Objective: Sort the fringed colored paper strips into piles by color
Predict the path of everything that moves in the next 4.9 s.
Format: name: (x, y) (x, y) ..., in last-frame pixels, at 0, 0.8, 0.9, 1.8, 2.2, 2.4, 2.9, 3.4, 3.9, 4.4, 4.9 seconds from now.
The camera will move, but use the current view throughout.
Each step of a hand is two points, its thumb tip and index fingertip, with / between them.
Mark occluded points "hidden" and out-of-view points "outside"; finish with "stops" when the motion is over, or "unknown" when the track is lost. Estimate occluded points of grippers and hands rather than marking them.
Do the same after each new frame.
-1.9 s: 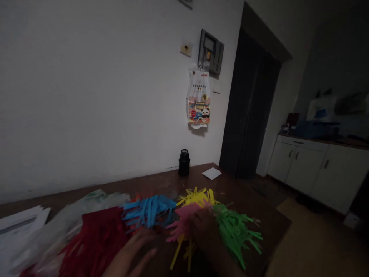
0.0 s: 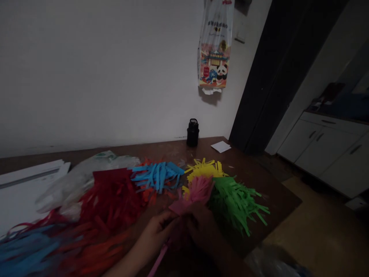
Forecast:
stack of pink fringed paper: (187, 206) (187, 205) (187, 204) (188, 206) (188, 204) (188, 204) (188, 209) (186, 210) (185, 215) (185, 218) (185, 219)
left hand: (182, 217)/(179, 230) (183, 216)/(179, 228) (182, 216)/(179, 229) (178, 220)/(176, 230) (174, 226)/(176, 230) (174, 230)/(177, 234) (174, 213)/(176, 216) (175, 213)/(178, 211) (175, 218)/(182, 209) (170, 216)/(176, 211) (171, 214)/(173, 208)
right hand: (190, 219)/(182, 218) (182, 226)/(183, 220) (183, 226)/(183, 221) (192, 211)/(190, 213) (189, 215)/(187, 207) (187, 213)/(182, 212) (191, 204)/(191, 213) (180, 216)/(176, 203) (187, 205)/(189, 215) (192, 208)/(186, 212) (192, 234)/(188, 222)

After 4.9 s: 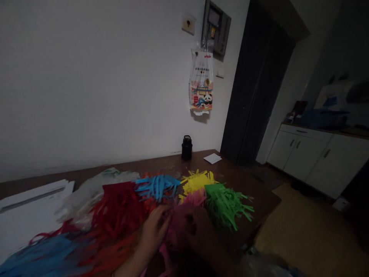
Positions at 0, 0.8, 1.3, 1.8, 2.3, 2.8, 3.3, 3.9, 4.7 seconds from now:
left hand: (171, 214)/(172, 210) (170, 220)/(178, 218) (176, 219)/(180, 220) (177, 221)/(180, 223) (177, 221)/(180, 224) (180, 221)/(180, 225) (181, 218)/(181, 226) (176, 221)/(179, 227) (172, 225)/(178, 223)
right hand: (188, 230)/(185, 220) (189, 223)/(183, 222) (182, 226)/(182, 225) (184, 221)/(184, 227) (184, 222)/(182, 226) (182, 222)/(183, 227) (185, 224)/(185, 227) (184, 222)/(183, 222) (188, 214)/(184, 216)

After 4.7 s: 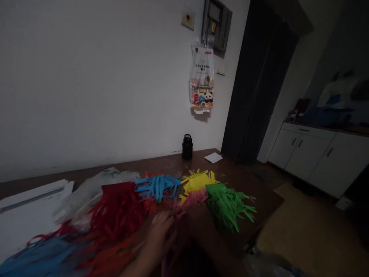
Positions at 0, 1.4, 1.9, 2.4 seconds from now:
stack of pink fringed paper: (183, 217) (180, 198) (178, 196) (178, 196)
pink fringed paper sheet: hidden (250, 206) (202, 274) (105, 261)
left hand: (172, 226)/(178, 224) (193, 176)/(187, 159) unknown
right hand: (188, 215)/(184, 217) (262, 202)/(254, 197) (212, 229)/(200, 235) (167, 263)/(151, 261)

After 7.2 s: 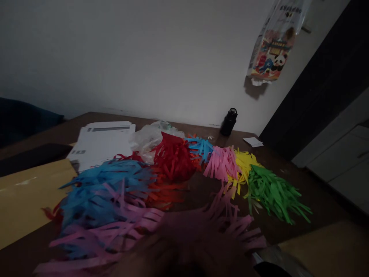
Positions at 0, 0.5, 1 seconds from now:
right hand: (187, 246)/(182, 252) (202, 218)/(198, 222) (183, 238)/(188, 237)

